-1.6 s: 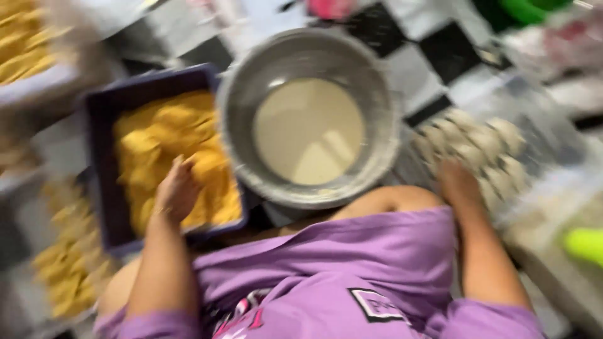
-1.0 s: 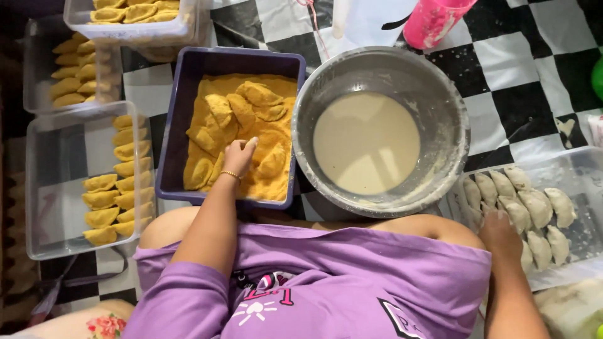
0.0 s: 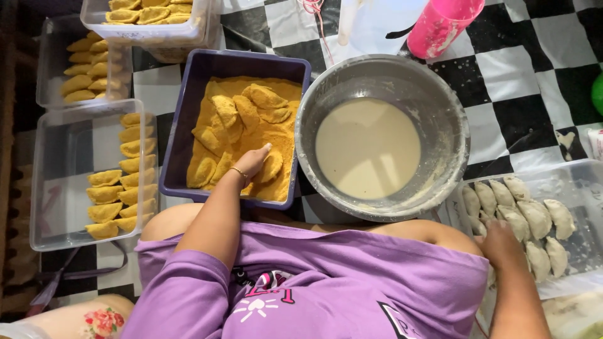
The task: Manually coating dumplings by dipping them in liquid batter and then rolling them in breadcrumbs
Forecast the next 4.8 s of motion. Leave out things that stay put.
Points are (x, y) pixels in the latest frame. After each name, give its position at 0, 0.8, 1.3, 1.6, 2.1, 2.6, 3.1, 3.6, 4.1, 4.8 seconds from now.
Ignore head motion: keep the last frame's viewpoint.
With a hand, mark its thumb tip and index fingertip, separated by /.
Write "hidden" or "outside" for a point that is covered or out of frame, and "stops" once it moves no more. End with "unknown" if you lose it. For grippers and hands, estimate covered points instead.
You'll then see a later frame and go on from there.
half-moon dumpling: (269, 167) (225, 143) (219, 144) stops
half-moon dumpling: hidden (540, 206) (378, 155) (365, 157) (373, 150) (372, 147) (374, 139) (331, 155) (294, 169) (268, 154)
left hand: (268, 146)/(268, 163) (216, 124)/(204, 123) (226, 122)/(213, 119) (232, 122)/(225, 120) (233, 122)/(230, 120) (235, 122)/(233, 120) (237, 120)/(235, 119) (285, 147)/(275, 138) (287, 153)/(281, 162) (262, 148)/(252, 151)
right hand: (477, 239)/(485, 221) (550, 214)/(540, 199) (380, 153)/(387, 145) (366, 156)/(363, 156) (365, 148)/(368, 145) (371, 138)/(374, 135) (362, 136)/(364, 125) (415, 150)/(421, 149) (296, 165)/(294, 155) (544, 243)/(549, 238)

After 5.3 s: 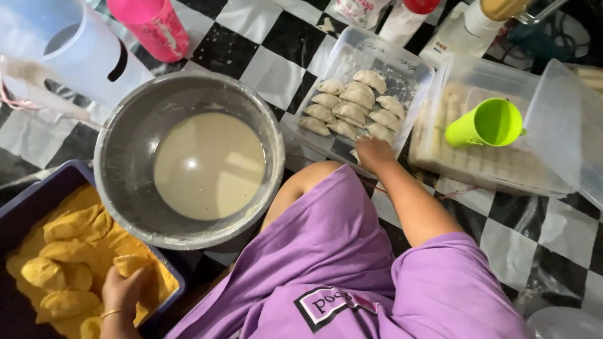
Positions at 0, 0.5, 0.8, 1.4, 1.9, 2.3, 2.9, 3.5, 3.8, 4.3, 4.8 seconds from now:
half-moon dumpling: (132, 266) (141, 259) (138, 249) (141, 257) (112, 242) (106, 244) outside stops
half-moon dumpling: (358, 154) (360, 145) (361, 140) (363, 128) (219, 133) (216, 160) (192, 164) (198, 174) (181, 176) (178, 166) (182, 173)
left hand: (147, 267)/(138, 268) (112, 248)/(127, 251) (148, 256)/(143, 256) (119, 253)/(130, 259) (86, 252)/(104, 242) (112, 249)/(102, 247) (41, 272)/(36, 269) (54, 265)/(51, 262) stops
right hand: (364, 155)/(363, 150) (369, 147)/(368, 145) (360, 160)/(363, 149) (362, 136)/(365, 129) (225, 135)/(223, 121) (221, 164)/(221, 152) (184, 144)/(174, 162) (206, 182)/(198, 169) (166, 172)/(164, 171) (185, 186)/(179, 166) (170, 183)/(181, 171)

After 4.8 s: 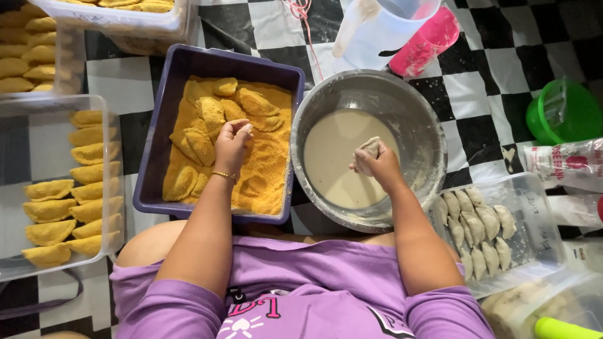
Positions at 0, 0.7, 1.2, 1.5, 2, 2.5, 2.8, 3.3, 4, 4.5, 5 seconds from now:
half-moon dumpling: (367, 154) (368, 158) (366, 150) (368, 147) (344, 130) (275, 158) (254, 141) (268, 152) (272, 149) (261, 148) (265, 143)
left hand: (251, 127)/(248, 123) (250, 126)/(247, 122) (261, 139)/(257, 135) (264, 149)/(251, 144) (272, 165)/(251, 160) (270, 145)/(263, 150) (262, 157)/(252, 147) (256, 135)/(261, 144) (274, 142)/(265, 134) (250, 140)/(241, 143) (277, 149)/(261, 151)
right hand: (354, 152)/(361, 151) (364, 148)/(362, 148) (374, 142)/(365, 138) (385, 136)/(368, 136) (338, 148)/(341, 116) (308, 135)/(308, 127) (374, 167)/(377, 162) (375, 173)/(376, 168) (373, 174)/(375, 168) stops

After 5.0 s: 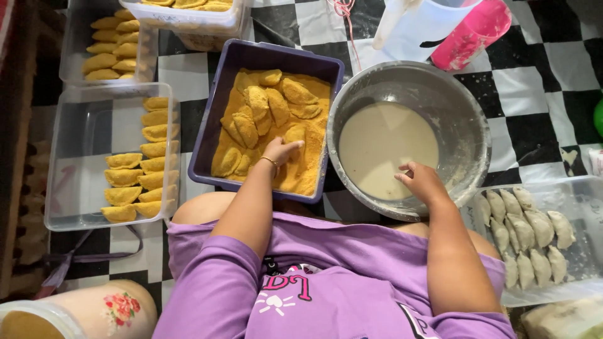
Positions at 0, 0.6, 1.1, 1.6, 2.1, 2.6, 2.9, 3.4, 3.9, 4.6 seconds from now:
half-moon dumpling: (294, 139) (290, 143) (301, 149) (301, 146) (293, 142) (306, 159) (290, 151) (302, 134) (304, 134) (286, 134)
left hand: (305, 146)/(291, 147) (296, 142)/(286, 131) (303, 150)/(295, 149) (298, 130)/(301, 133) (298, 150)/(297, 139) (304, 148)/(306, 146) (291, 152)/(287, 147) (303, 143)/(304, 130) (308, 152)/(310, 130) (292, 138)/(293, 141)
right hand: (399, 178)/(401, 171) (397, 179)/(399, 171) (399, 178)/(404, 168) (395, 170)/(399, 162) (394, 173)/(401, 162) (390, 177)/(395, 169) (396, 179)/(405, 173) (396, 158)/(393, 143) (337, 150)/(312, 126) (393, 170)/(386, 148)

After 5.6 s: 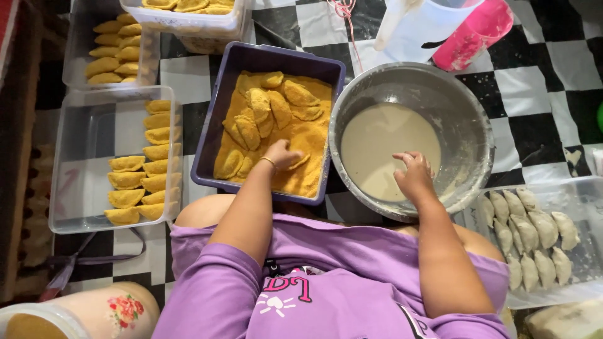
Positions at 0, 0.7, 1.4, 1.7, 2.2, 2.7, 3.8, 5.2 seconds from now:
half-moon dumpling: (297, 158) (282, 137) (244, 131) (127, 119) (121, 137) stops
left hand: (301, 155)/(292, 148) (281, 143)/(281, 137) (242, 143)/(242, 131) (143, 119)/(133, 121) (117, 138)/(128, 129) (102, 138)/(107, 119) (249, 138)/(250, 127) (246, 134)/(254, 123)
right hand: (398, 173)/(394, 158) (394, 169)/(393, 157) (401, 173)/(402, 160) (413, 167)/(415, 153) unknown

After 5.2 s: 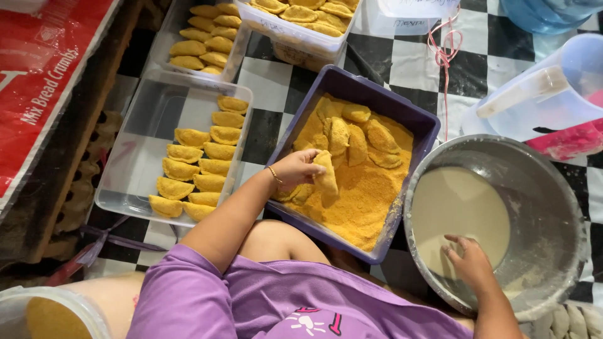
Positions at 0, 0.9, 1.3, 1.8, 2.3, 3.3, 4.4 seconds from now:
half-moon dumpling: (325, 173) (348, 192) (341, 176) (196, 104) (199, 112) (195, 120) (195, 120)
crumb-coated yellow dumpling: (339, 136) (339, 136) (339, 136) (339, 136) (339, 136) (342, 135) (342, 154)
left hand: (322, 171)/(329, 159) (341, 188)/(358, 180) (340, 179)/(347, 160) (201, 103)/(184, 94) (192, 107)/(185, 94) (338, 151)/(335, 131) (361, 176)/(344, 151)
right hand: (446, 250)/(448, 238) (451, 250)/(449, 235) (448, 248)/(448, 236) (463, 250)/(464, 239) unknown

